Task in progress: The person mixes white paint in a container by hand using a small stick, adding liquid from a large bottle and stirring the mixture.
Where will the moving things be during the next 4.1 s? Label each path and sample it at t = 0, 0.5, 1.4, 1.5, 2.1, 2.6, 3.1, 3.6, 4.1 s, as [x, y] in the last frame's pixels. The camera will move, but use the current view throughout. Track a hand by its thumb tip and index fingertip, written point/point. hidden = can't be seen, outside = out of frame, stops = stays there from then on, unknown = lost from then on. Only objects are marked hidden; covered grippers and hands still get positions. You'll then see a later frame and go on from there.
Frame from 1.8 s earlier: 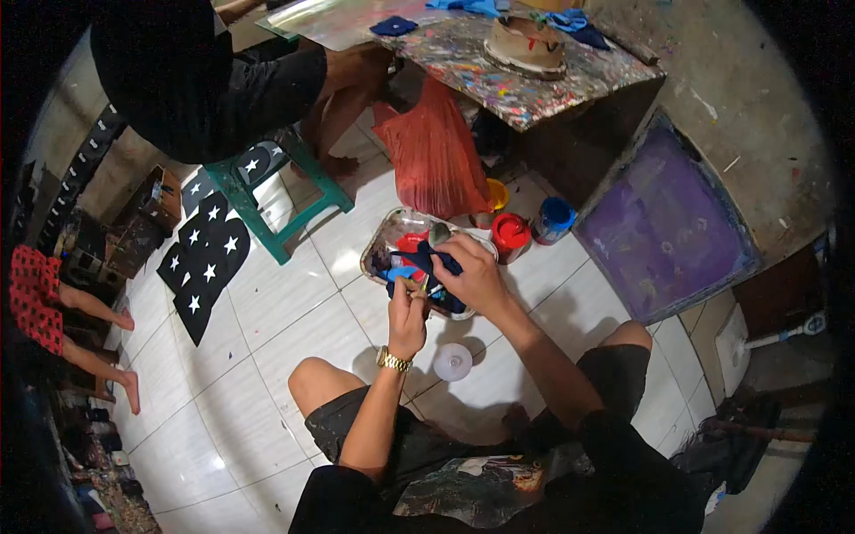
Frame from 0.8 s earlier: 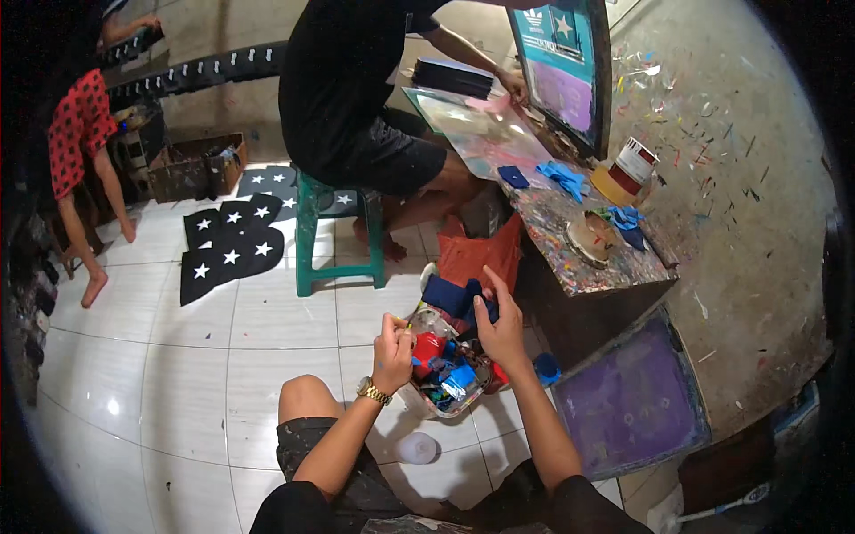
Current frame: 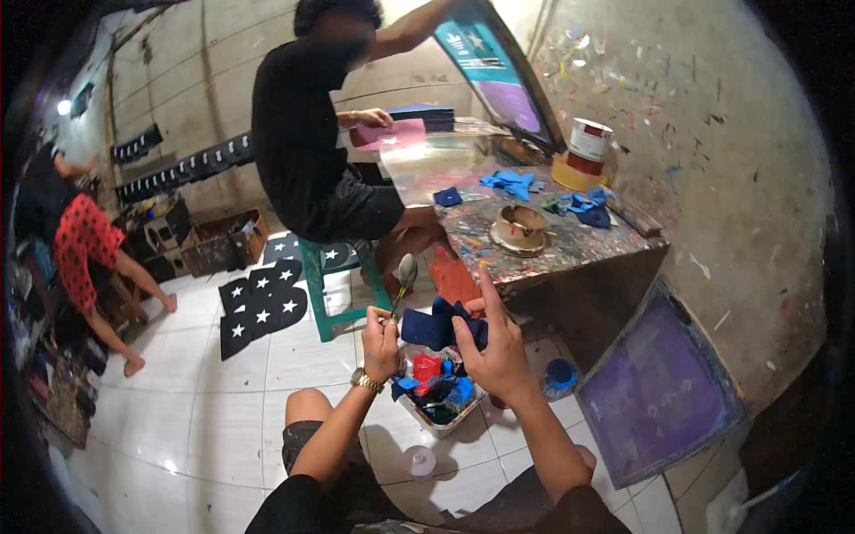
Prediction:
metal spoon: [401, 290] [415, 288] [405, 333] [410, 340] [432, 367] [462, 365] [454, 351] [431, 332] [422, 347]
dark navy rag: [438, 327] [469, 343] [441, 360] [432, 364] [440, 378] [466, 382] [458, 370] [440, 354] [442, 375]
left hand: [389, 319]/[388, 318] [403, 316]/[399, 316] [390, 357]/[388, 356] [391, 366]/[390, 366] [415, 387]/[411, 393] [443, 381]/[438, 386] [441, 368]/[445, 366] [416, 354]/[422, 366] [404, 366]/[422, 365]
right hand: [462, 324]/[487, 267] [475, 341]/[503, 299] [443, 336]/[445, 333] [443, 338]/[442, 335] [460, 358]/[444, 346] [481, 374]/[471, 352] [457, 370]/[454, 363] [438, 344]/[443, 337] [439, 351]/[442, 347]

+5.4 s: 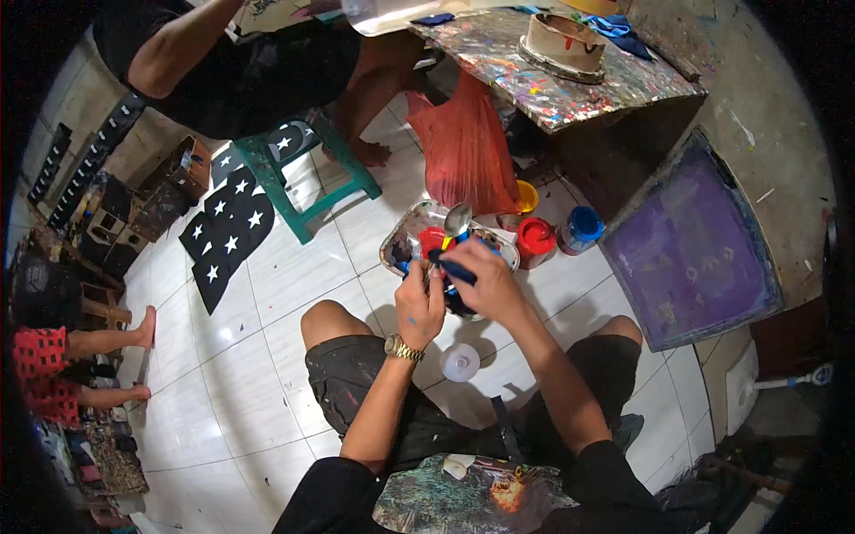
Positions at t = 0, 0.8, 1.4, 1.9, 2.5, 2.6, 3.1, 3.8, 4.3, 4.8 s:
metal spoon: [449, 238] [440, 249] [456, 255] [442, 265] [465, 249] [466, 247] [443, 262] [460, 264] [507, 273] [508, 283]
dark navy rag: [454, 271] [445, 273] [454, 276] [481, 269] [458, 273] [459, 272] [492, 264] [435, 271] stops
left hand: [436, 269]/[432, 269] [431, 289]/[428, 286] [439, 297]/[436, 291] [425, 299]/[423, 297] [442, 300]/[438, 293] [441, 300]/[438, 294] [423, 295]/[422, 296] [443, 306]/[432, 296] [474, 388]/[443, 342] [472, 369]/[443, 338]
right hand: [452, 276]/[446, 258] [433, 274]/[440, 260] [442, 264]/[444, 276] [473, 254]/[479, 262] [447, 267]/[451, 270] [449, 266]/[454, 273] [485, 253]/[487, 252] [456, 297]/[440, 300] [507, 294]/[497, 292] [514, 308]/[506, 306]

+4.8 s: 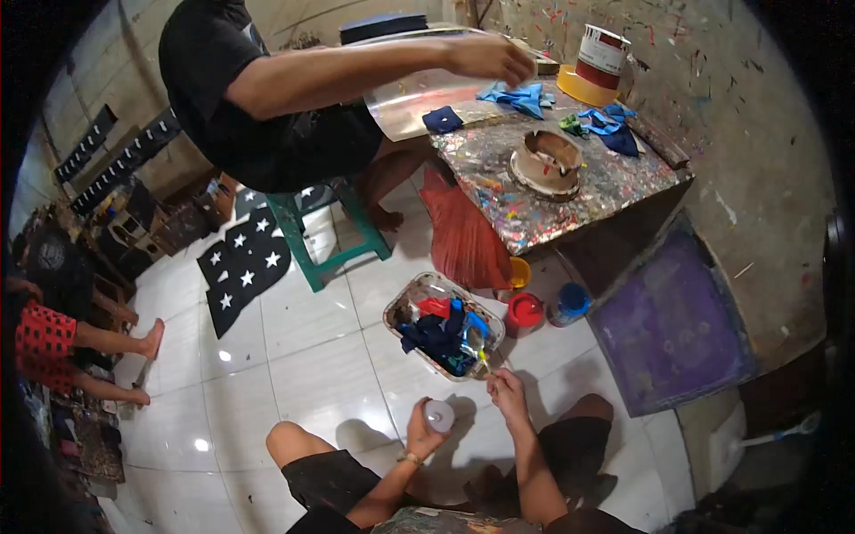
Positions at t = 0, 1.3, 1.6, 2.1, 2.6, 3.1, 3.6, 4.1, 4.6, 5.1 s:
metal spoon: [484, 358] hidden hidden [60, 445] [59, 426] stops

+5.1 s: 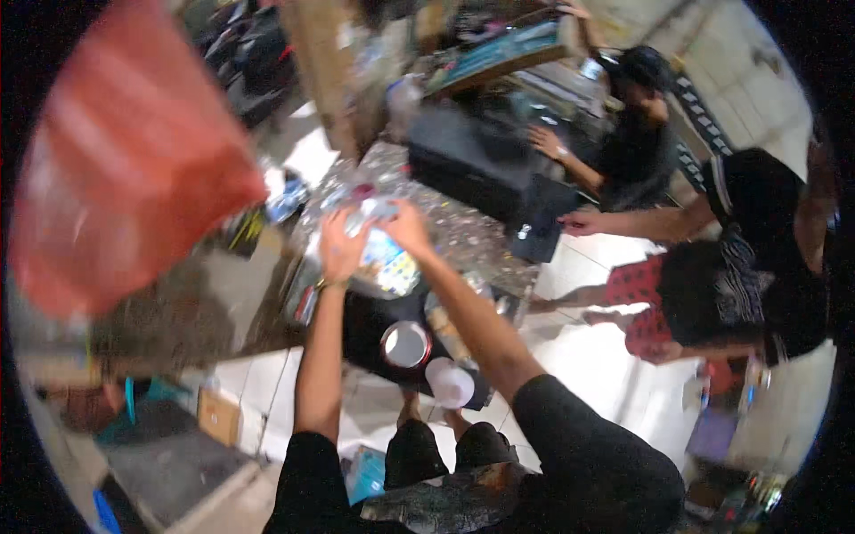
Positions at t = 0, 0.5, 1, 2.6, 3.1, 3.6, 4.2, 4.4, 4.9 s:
clear plastic bag with colorful box: [374, 254] [376, 245] [374, 247] [382, 238] stops
clear plastic jug with handle: [358, 366] [358, 366] [358, 366] [358, 366] [358, 366] [356, 375] [448, 461] [458, 459] [422, 457]
red screw cap: [341, 373] [341, 373] [341, 373] [341, 373] [341, 373] [342, 386] [423, 463] [432, 458] [404, 438]
left hand: [379, 223]/[363, 208] [339, 213]/[333, 215] [333, 214]/[324, 209] unknown
right hand: [386, 218]/[400, 203] [411, 233]/[412, 227] [420, 241]/[419, 236] [512, 441]/[505, 438] [365, 387]/[368, 372] [380, 386]/[381, 382] [440, 481]/[455, 469] [445, 482]/[464, 477] [405, 467]/[428, 473]

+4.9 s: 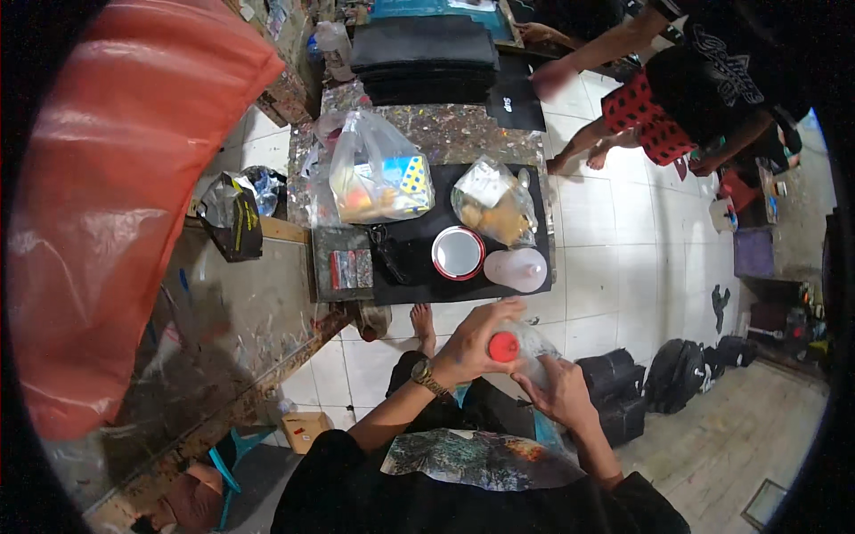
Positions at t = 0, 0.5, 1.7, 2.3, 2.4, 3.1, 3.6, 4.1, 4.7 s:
clear plastic jug with handle: [529, 358] [512, 358] [501, 330] [467, 316] [469, 315] [494, 312] [508, 305] [502, 302] [497, 303]
red screw cap: [504, 347] [493, 340] [491, 327] [333, 261] [333, 259] [348, 269] stops
red can of white paint: [457, 254] [457, 254] [457, 254] [457, 254] [457, 254] [455, 269] [434, 346] [470, 302] [471, 295]
left hand: [521, 357]/[521, 323] [493, 356]/[498, 312] [502, 327]/[491, 316] [352, 259]/[333, 257] [351, 256]/[330, 254] [478, 275]/[457, 249] [441, 355]/[414, 340] [480, 315]/[464, 294] [476, 304]/[460, 288]
right hand: [518, 377]/[542, 371] [504, 375]/[523, 366] [499, 343]/[509, 338] [475, 326]/[485, 319] [477, 325]/[487, 317] [500, 321]/[508, 316] [511, 315]/[523, 308] [504, 311]/[515, 303] [489, 308]/[497, 301]

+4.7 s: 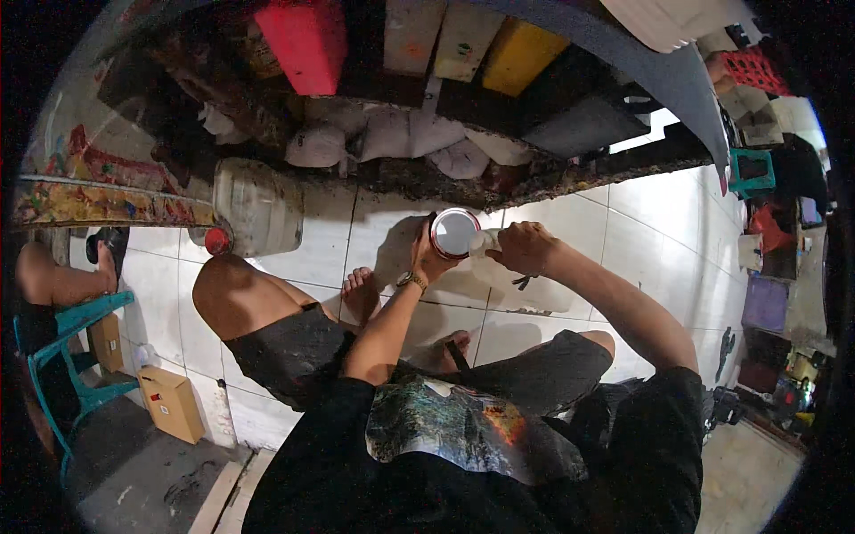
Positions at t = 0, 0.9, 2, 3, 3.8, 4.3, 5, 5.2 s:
metal spoon: hidden hidden hidden hidden hidden [791, 231] [469, 244] [468, 242]
clear plastic jug with handle: [500, 258] [506, 245] [510, 245] [559, 252] [567, 255] stops
left hand: [460, 250]/[437, 217] [464, 250]/[442, 210] [469, 250]/[446, 216] [477, 246]/[454, 210] [454, 249]/[434, 216] [465, 263]/[440, 223] stops
right hand: [491, 253]/[509, 246] [489, 247]/[504, 236] [496, 250]/[508, 238] [587, 260]/[597, 255] [651, 7]/[659, 15] [752, 302]/[758, 283] [475, 243]/[477, 245] [468, 245]/[467, 242]

